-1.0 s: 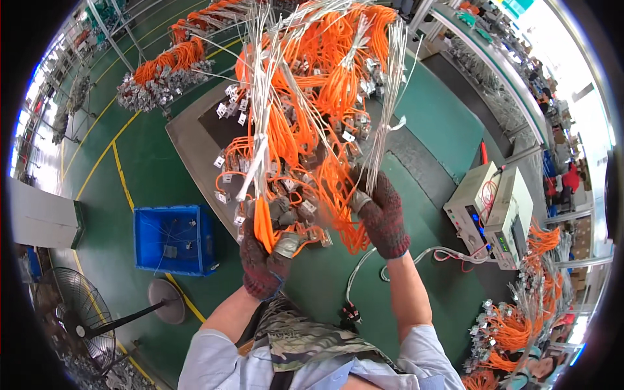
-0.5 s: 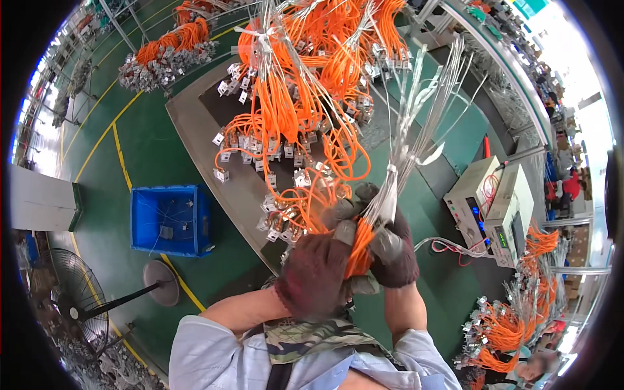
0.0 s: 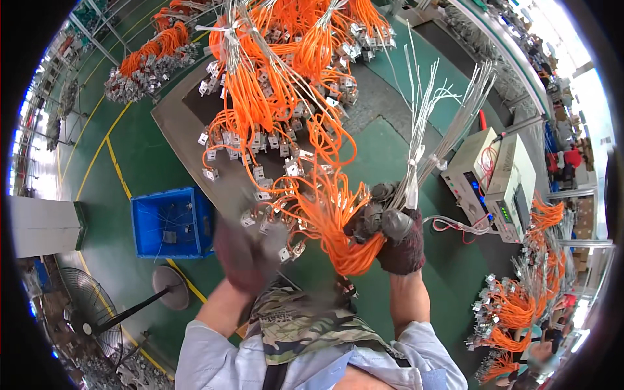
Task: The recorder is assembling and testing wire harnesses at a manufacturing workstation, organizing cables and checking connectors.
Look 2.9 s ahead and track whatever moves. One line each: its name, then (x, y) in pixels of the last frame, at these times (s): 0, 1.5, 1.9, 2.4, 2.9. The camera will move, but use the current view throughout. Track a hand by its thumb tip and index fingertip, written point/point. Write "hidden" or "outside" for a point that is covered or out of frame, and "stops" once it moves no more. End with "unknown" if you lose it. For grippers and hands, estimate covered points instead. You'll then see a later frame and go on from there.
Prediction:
orange wire harness bundle: (343, 224) (418, 279) (455, 309) (503, 310) (497, 367)
orange wire harness bundle: (349, 253) (425, 314) (453, 331) (496, 316) (483, 381)
left hand: (287, 221)/(265, 192) (226, 113)/(224, 101) (305, 177)/(278, 130) (490, 320)/(508, 291) (397, 312)/(411, 293)
right hand: (390, 216)/(373, 194) (506, 283)/(503, 264) (528, 307)/(530, 296) (524, 328)/(528, 310) (513, 382)/(517, 372)

